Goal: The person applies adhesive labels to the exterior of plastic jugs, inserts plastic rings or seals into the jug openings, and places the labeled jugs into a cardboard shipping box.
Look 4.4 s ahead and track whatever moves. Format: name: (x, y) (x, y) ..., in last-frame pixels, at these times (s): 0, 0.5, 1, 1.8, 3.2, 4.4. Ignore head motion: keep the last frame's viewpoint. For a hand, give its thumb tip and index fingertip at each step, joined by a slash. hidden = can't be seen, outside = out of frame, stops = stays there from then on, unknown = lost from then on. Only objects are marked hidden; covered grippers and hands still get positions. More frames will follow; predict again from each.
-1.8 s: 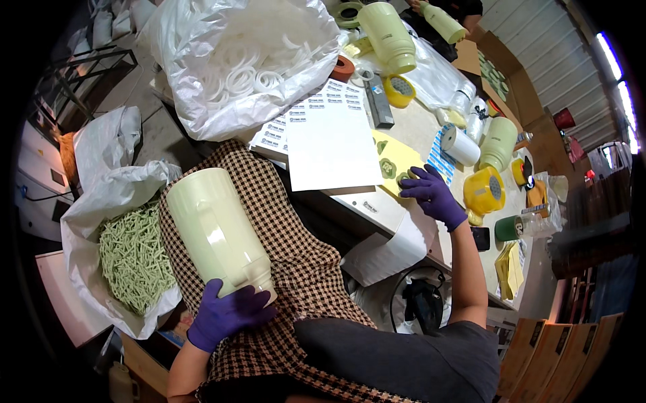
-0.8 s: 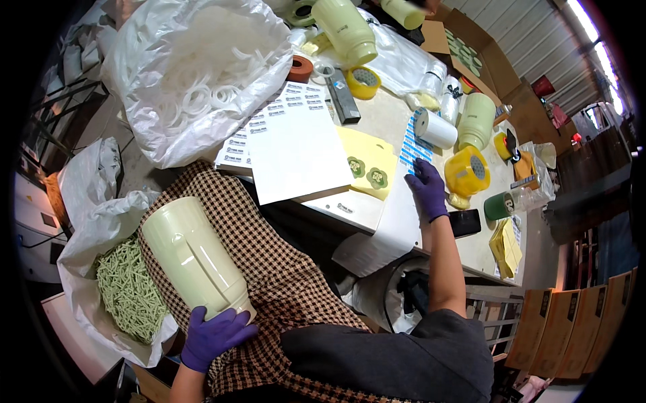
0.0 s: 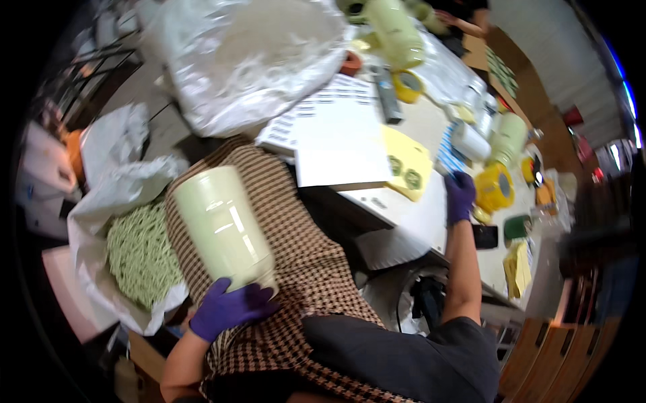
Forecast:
pale green plastic jug: (224, 230) (228, 229) (224, 229) (240, 223) (165, 292) (153, 276)
small blue and white label: hidden hidden (451, 177) (222, 182) hidden hidden
left hand: (251, 302)/(273, 302) (255, 300)/(272, 299) (251, 300)/(275, 301) (257, 287)/(281, 282) (189, 293)/(143, 284) (197, 288)/(165, 266)
right hand: (447, 179)/(452, 176) (444, 175)/(455, 162) (444, 180)/(451, 175) (223, 171)/(227, 171) (220, 197)/(210, 179) (192, 295)/(187, 289)

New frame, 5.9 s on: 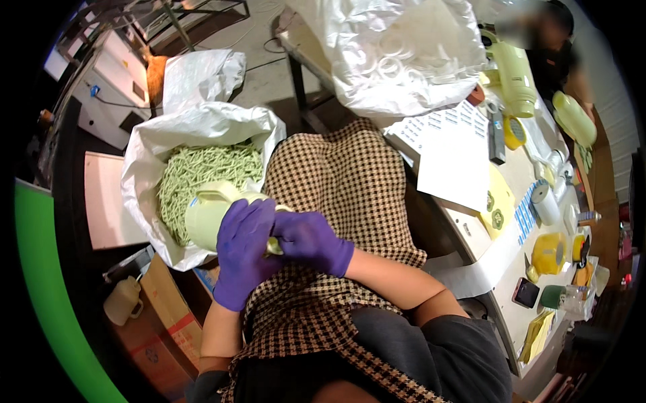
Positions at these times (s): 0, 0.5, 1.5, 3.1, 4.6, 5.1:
pale green plastic jug: (227, 217) (224, 221) (244, 227) (329, 214) stops
left hand: (276, 244)/(272, 207) (275, 245)/(275, 205) (186, 228)/(193, 173) (465, 224)/(487, 204) (475, 217)/(480, 208) (462, 220)/(477, 205)
right hand: (273, 243)/(272, 233) (276, 242)/(274, 234) (484, 200)/(492, 180) (487, 209)/(497, 201) (516, 193)/(520, 175) (492, 215)/(500, 200)

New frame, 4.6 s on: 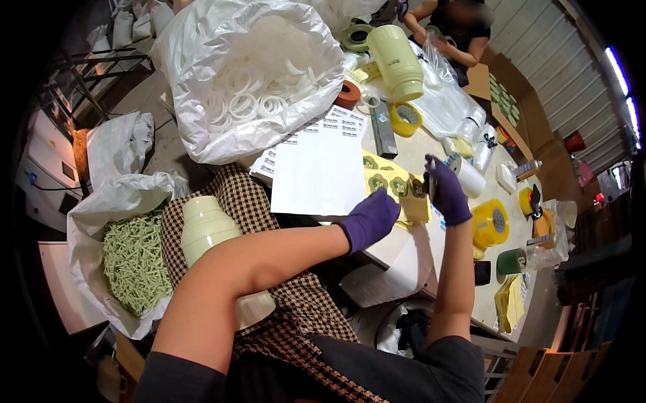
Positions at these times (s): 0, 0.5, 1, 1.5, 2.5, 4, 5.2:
pale green plastic jug: (224, 260) (224, 260) (224, 260) (224, 260) (206, 289) (218, 276) (211, 286)
yellow sticker sheet: (398, 193) (395, 192) (391, 189) (395, 199) (377, 211) stops
green flower-shaped sticker: (399, 186) (401, 190) (398, 188) (354, 218) (227, 294) hidden hidden
left hand: (382, 220)/(385, 208) (367, 228)/(381, 207) (362, 227)/(376, 208) (364, 231)/(368, 214) (169, 230)/(181, 217) (222, 174)/(229, 158) (229, 262)/(208, 199)
right hand: (424, 179)/(425, 159) (399, 212)/(402, 195) (388, 204)/(389, 195) (443, 156)/(446, 134) (254, 302)/(233, 301) (351, 121)/(345, 107) (306, 217)/(296, 189)

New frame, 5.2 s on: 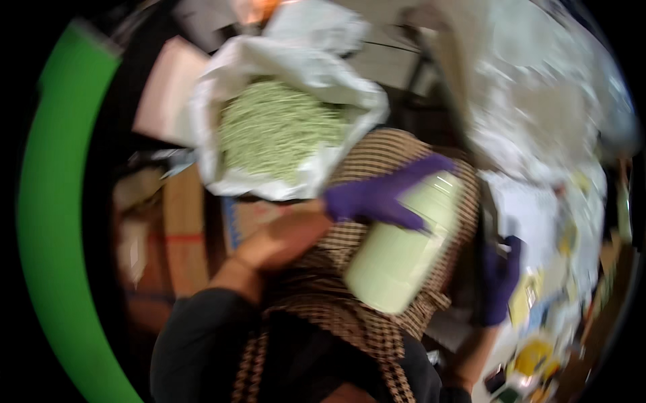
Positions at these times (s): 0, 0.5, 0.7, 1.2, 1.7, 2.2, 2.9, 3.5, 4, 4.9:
pale green plastic jug: (404, 244) (485, 250) (583, 250) (589, 253) (594, 255) stops
pale green plastic jug: hidden (170, 262) (170, 262) (170, 262) (172, 264) (166, 224) (300, 189) (213, 83) (294, 180) (282, 171)
translucent white plastic ring: hidden hidden hidden hidden hidden hidden hidden (527, 138) (544, 142) hidden
left hand: (425, 235)/(452, 169) (388, 221)/(402, 184) (333, 185)/(342, 163) (254, 231)/(256, 220) (170, 298)/(177, 296) (186, 226)/(166, 226) (343, 226)/(353, 195) (216, 105)/(124, 69) (318, 212)/(294, 155) (346, 226)/(367, 176)
right hand: (489, 250)/(502, 225) (523, 271)/(540, 262) (555, 287)/(560, 281) (529, 213)/(534, 198) (531, 205)/(536, 190) (407, 231)/(394, 217) (338, 240)/(336, 226) (518, 135)/(524, 130) (531, 131)/(536, 131) (336, 217)/(334, 210)

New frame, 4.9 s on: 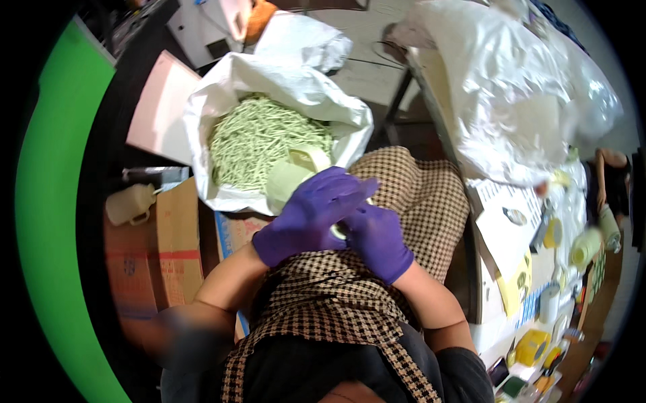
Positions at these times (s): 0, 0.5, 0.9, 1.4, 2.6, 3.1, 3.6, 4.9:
pale green plastic jug: (300, 184) (433, 199) (413, 218) (399, 212) (399, 212) (423, 256) (392, 241) (377, 240)
small blue and white label: hidden hidden (518, 321) (519, 330) (432, 181) hidden hidden hidden
green flower-shaped sticker: hidden (523, 291) (523, 291) (523, 291) (523, 291) (515, 274) (515, 270) (401, 260)
left hand: (350, 236)/(371, 188) (381, 277)/(407, 287) (364, 285)/(383, 305) (354, 283)/(378, 303) (367, 296)/(387, 295) (397, 181)/(423, 174) (395, 159)/(417, 174) (384, 167)/(408, 172)
right hand: (340, 227)/(338, 221) (444, 295)/(455, 284) (511, 322)/(520, 321) (517, 319)/(522, 319) (453, 183)/(475, 171) (514, 277)/(520, 277) (513, 277)/(518, 274) (400, 255)/(418, 240)

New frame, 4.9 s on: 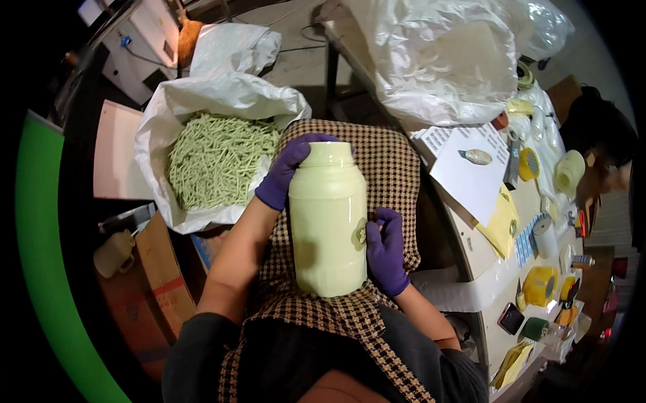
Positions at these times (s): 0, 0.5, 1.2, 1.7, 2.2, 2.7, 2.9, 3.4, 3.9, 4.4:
pale green plastic jug: (328, 220) (350, 212) (350, 212) (350, 212) (345, 215) (352, 223) (372, 229) (538, 146) hidden hidden
small black logo label: hidden hidden hidden hidden (354, 196) (360, 214) (391, 235) hidden hidden hidden
small patterned utility knife: (476, 157) (472, 156) (476, 148) hidden hidden hidden (488, 173) (488, 173) hidden hidden
left hand: (307, 146)/(339, 144) (391, 153)/(396, 136) (424, 193)/(447, 160) (414, 112)/(406, 94) (355, 166)/(362, 132) (349, 213)/(364, 143) (374, 235)/(409, 166) (283, 177)/(285, 143) (156, 260)/(151, 255) (142, 239)/(136, 229)
right hand: (359, 228)/(373, 208) (476, 166)/(477, 147) (464, 148)/(465, 139) (496, 155)/(498, 140) (371, 217)/(365, 197) (444, 193)/(451, 161) (436, 199)/(447, 165) (532, 197)/(537, 190) (480, 167)/(485, 154) (491, 150)/(486, 138)

